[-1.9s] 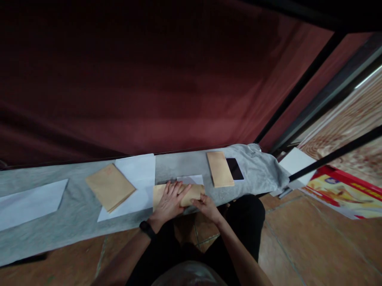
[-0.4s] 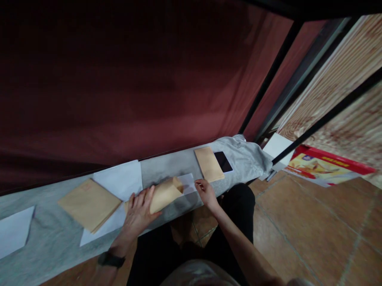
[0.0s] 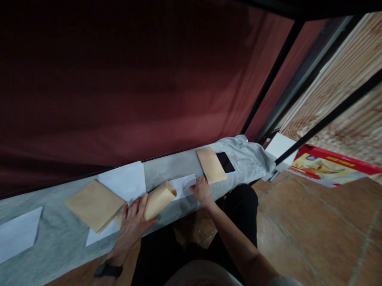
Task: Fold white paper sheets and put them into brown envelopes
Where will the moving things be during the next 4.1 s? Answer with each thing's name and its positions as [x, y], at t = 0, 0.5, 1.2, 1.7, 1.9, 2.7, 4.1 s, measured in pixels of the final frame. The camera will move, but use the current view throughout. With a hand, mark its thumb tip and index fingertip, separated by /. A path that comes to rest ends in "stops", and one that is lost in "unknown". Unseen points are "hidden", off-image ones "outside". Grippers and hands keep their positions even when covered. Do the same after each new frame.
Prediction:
brown envelope: [150, 205] [150, 205] [154, 205] [157, 203] [164, 200] [172, 195] [179, 182]
folded white paper sheet: [184, 187] [184, 187] [189, 186] [189, 188] [189, 187] [193, 183] hidden
left hand: [158, 215]/[146, 195] [157, 216]/[145, 196] [158, 214]/[149, 194] [162, 213]/[153, 191] [168, 209]/[160, 188] [176, 208]/[167, 184] [177, 199]/[163, 180]
right hand: [192, 187]/[197, 181] [193, 187]/[194, 181] [199, 185]/[196, 187] [200, 188]/[199, 193] [193, 190]/[193, 195] [191, 189]/[192, 195] [194, 185]/[195, 186]

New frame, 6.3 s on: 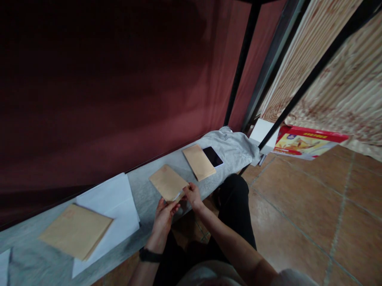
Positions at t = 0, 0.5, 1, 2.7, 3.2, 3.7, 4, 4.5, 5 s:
left hand: [178, 201]/[172, 197] [177, 198]/[172, 197] [179, 197]/[174, 195] [175, 201]/[168, 197] [181, 183]/[181, 175] [176, 174]/[174, 166] [175, 177]/[174, 168] [175, 206]/[176, 194] [171, 202]/[174, 199]
right hand: [182, 187]/[185, 188] [182, 189]/[183, 188] [180, 188]/[179, 186] [182, 197]/[176, 190] [181, 198]/[177, 191] [181, 197]/[176, 190] [181, 197]/[176, 190] [183, 199]/[179, 193] [185, 194]/[181, 192]

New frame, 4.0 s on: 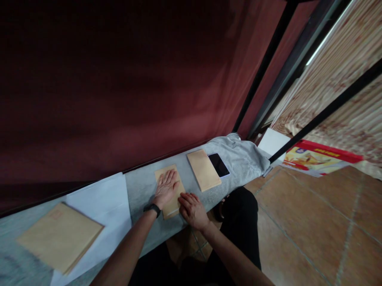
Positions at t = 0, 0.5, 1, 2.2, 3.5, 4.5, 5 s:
left hand: [177, 183]/[177, 173] [174, 218]/[177, 204] [171, 213]/[174, 209] [182, 176]/[178, 168] [177, 226]/[175, 209] [181, 184]/[179, 175] [168, 214]/[162, 203]
right hand: [182, 209]/[177, 200] [184, 211]/[180, 203] [186, 205]/[182, 202] [184, 216]/[180, 205] [187, 216]/[184, 205] stops

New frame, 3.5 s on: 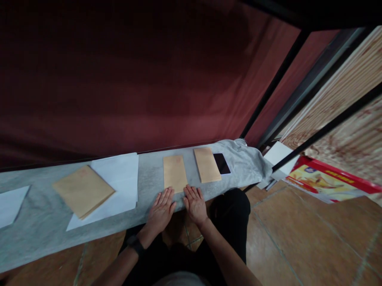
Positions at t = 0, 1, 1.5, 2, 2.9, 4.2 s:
brown envelope: [175, 174] [175, 173] [175, 174] [175, 170] [181, 174] [182, 170]
left hand: [175, 204]/[175, 191] [185, 172]/[184, 164] [169, 193]/[165, 184] [175, 186]/[172, 175] [174, 191]/[171, 183] [183, 186]/[189, 177]

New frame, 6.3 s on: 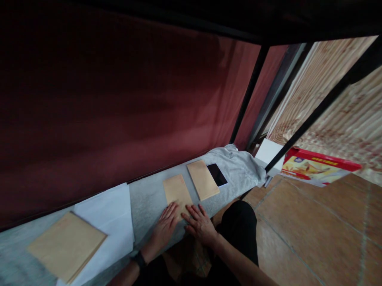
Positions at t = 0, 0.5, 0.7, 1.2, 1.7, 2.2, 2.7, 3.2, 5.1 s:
brown envelope: [178, 195] [178, 197] [179, 198] [179, 195] [179, 197] [178, 196] [163, 187] [168, 202] [168, 199]
left hand: [175, 219]/[180, 207] [185, 191]/[185, 182] [186, 193]/[185, 183] [179, 216]/[180, 203] [179, 233]/[180, 220] [179, 220]/[183, 209] [165, 206]/[168, 207] [176, 221]/[181, 224] [170, 220]/[167, 216]
right hand: [187, 228]/[182, 216] [186, 230]/[181, 217] [186, 229]/[181, 217] [186, 230]/[182, 215] [193, 227]/[189, 213] [193, 205]/[189, 204] [187, 202]/[182, 197] [182, 229]/[178, 217] [176, 228]/[178, 211]

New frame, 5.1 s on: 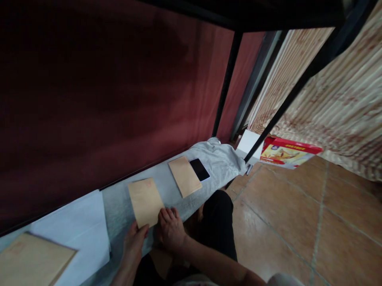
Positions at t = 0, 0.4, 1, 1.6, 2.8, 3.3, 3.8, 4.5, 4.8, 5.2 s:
brown envelope: [146, 203] [163, 187] [164, 191] [185, 175] stops
left hand: [149, 224]/[146, 220] [158, 212]/[152, 207] [164, 212]/[162, 210] [183, 191]/[181, 190] [184, 191]/[181, 186] [174, 174]/[173, 169] [177, 162]/[179, 161] [179, 172]/[177, 164] [189, 201]/[191, 189] [189, 201]/[191, 190]
right hand: [156, 231]/[158, 214] [165, 206]/[163, 215] unknown

